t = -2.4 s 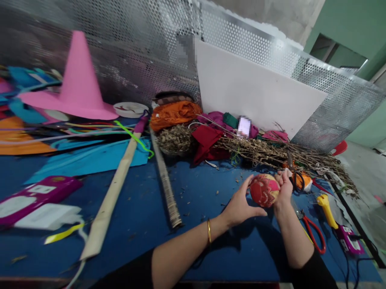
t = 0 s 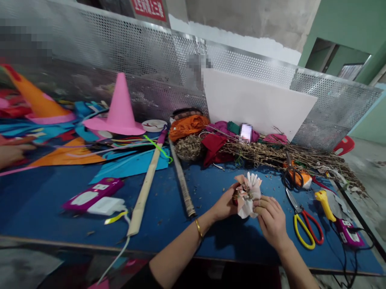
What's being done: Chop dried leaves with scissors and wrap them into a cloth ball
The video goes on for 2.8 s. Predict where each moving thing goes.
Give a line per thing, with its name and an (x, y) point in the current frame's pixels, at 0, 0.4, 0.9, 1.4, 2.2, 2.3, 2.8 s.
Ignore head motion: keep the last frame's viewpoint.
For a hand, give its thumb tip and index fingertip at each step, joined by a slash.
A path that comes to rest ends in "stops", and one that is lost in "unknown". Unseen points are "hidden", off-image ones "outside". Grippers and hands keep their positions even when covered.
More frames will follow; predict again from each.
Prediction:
left hand: (250, 202)/(251, 185) (239, 197)/(238, 181) (241, 192)/(243, 188) (240, 188)/(242, 189) (242, 171)/(240, 175) (241, 172)/(240, 176) (235, 188)/(231, 183)
right hand: (261, 212)/(253, 212) (255, 213)/(248, 211) (257, 220)/(251, 211) (259, 189)/(260, 183) (263, 212)/(266, 204) (267, 209)/(269, 201) (254, 189)/(251, 186)

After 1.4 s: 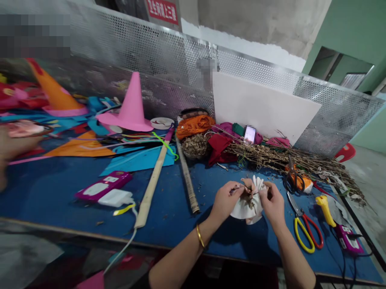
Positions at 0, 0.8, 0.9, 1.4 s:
left hand: (243, 188)/(245, 189) (245, 172)/(243, 176) (244, 173)/(243, 177) (239, 188)/(235, 183)
right hand: (262, 191)/(263, 184) (264, 213)/(268, 205) (269, 210)/(271, 202) (256, 190)/(253, 187)

